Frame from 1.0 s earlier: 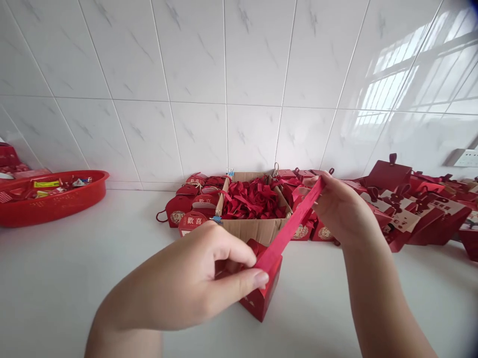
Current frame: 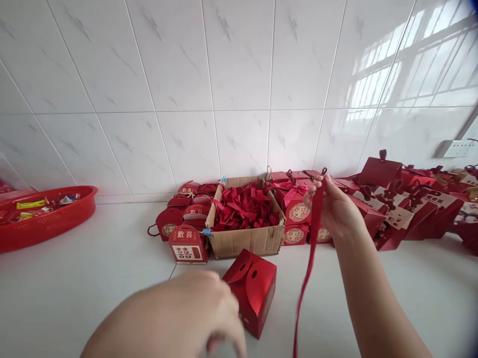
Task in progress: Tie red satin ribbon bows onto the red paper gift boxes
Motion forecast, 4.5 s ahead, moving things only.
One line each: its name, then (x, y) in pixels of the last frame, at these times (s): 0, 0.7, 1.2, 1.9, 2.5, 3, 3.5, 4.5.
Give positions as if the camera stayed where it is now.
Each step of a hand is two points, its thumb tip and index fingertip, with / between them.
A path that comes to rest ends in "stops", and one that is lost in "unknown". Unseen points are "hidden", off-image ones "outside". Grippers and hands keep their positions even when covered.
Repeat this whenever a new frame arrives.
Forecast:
red petal-top paper gift box: (252, 290) (252, 298) (251, 302) (246, 300) (247, 295) (249, 300) (249, 306) (246, 302)
red satin ribbon: (308, 268) (321, 308) (320, 312) (316, 305) (264, 297) (282, 312) (284, 313) (269, 294)
left hand: (242, 349)/(242, 339) (246, 282)/(252, 280) (251, 272)/(245, 283) (256, 248)/(253, 261) (234, 284)/(235, 268) (223, 269)/(228, 257) (221, 277)/(230, 270) (214, 215)/(203, 221)
right hand: (324, 174)/(322, 180) (276, 281)/(279, 278) (266, 275)/(267, 269) (262, 267)/(265, 266) (339, 198)/(334, 209) (246, 262)/(260, 266) (241, 263)/(251, 270) (277, 300)/(284, 287)

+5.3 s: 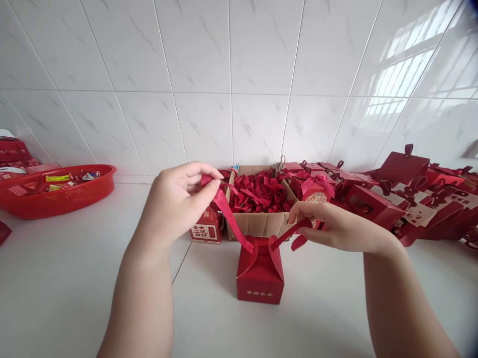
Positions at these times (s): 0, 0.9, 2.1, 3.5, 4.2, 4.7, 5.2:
red petal-top paper gift box: (260, 271) (260, 271) (260, 271) (260, 271) (273, 275) (291, 278) (292, 282)
red satin ribbon: (263, 246) (269, 248) (270, 244) (272, 246) (273, 249) (288, 251) (285, 254)
left hand: (222, 183)/(223, 181) (236, 192)/(244, 193) (254, 180)/(259, 178) (254, 168)/(253, 170) (261, 163)/(257, 161) (266, 167)/(264, 160) (263, 168)/(264, 159)
right hand: (304, 232)/(297, 229) (330, 177)/(326, 175) (335, 170)/(346, 170) (330, 181)/(333, 170) (332, 181)/(336, 166) (343, 175)/(351, 161) (334, 183)/(336, 173)

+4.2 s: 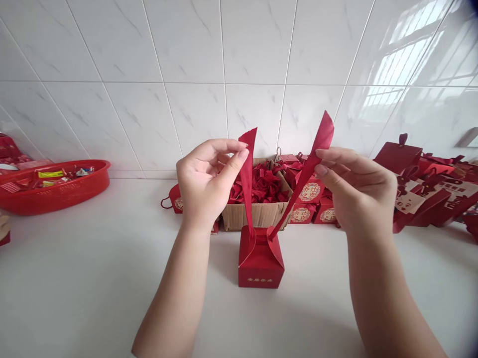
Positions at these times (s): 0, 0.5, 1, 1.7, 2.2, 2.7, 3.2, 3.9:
red petal-top paper gift box: (261, 260) (276, 263) stops
red satin ribbon: (261, 236) (276, 238) (273, 240) (274, 238) (276, 238) (277, 238) (276, 239) (290, 232)
left hand: (249, 153)/(246, 151) (254, 157)/(253, 150) (252, 158)/(252, 150) (255, 164)/(261, 150) (260, 168)/(263, 150) (262, 168)/(265, 148) (264, 169)/(265, 150) (287, 176)/(286, 172)
right hand: (320, 169)/(323, 155) (331, 164)/(338, 150) (322, 172)/(323, 161) (320, 171)/(321, 158) (320, 170)/(321, 157) (320, 173)/(323, 158) (321, 173)/(323, 158) (295, 179)/(295, 168)

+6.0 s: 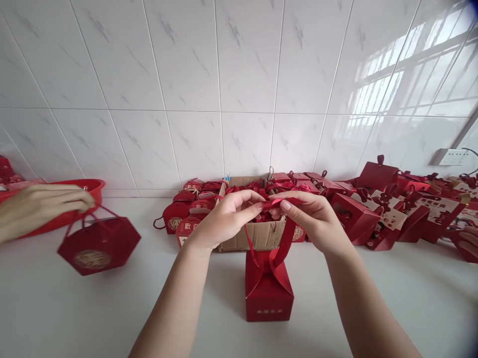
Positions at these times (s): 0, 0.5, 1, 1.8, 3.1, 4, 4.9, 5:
red satin ribbon: (280, 249) (278, 253) (278, 255) (272, 255) (267, 267) (268, 265) stops
left hand: (268, 203)/(272, 206) (264, 206)/(258, 219) unknown
right hand: (282, 206)/(273, 199) (280, 220)/(264, 218) (277, 218)/(261, 208) (350, 249)/(336, 239) (287, 254)/(306, 280) (289, 255)/(307, 268) (297, 258)/(317, 269) (298, 258)/(317, 269)

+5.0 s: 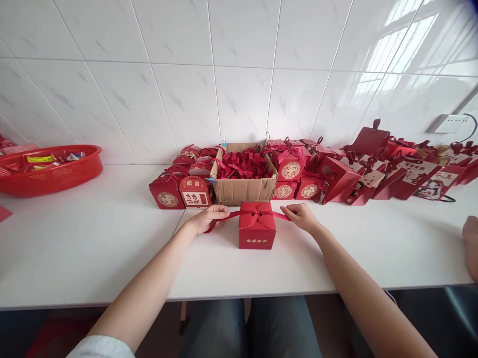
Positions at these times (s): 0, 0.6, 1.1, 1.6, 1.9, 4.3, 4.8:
left hand: (230, 215)/(223, 219) (229, 217)/(223, 219) (230, 217)/(223, 220) (229, 217)/(222, 220) (229, 217)/(224, 221) (213, 210)/(224, 215) (224, 210)/(229, 213)

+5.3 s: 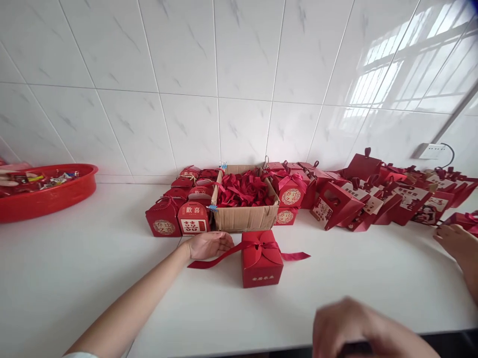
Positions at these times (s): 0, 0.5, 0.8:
right hand: outside (277, 230)/(281, 242) (277, 235)/(285, 250)

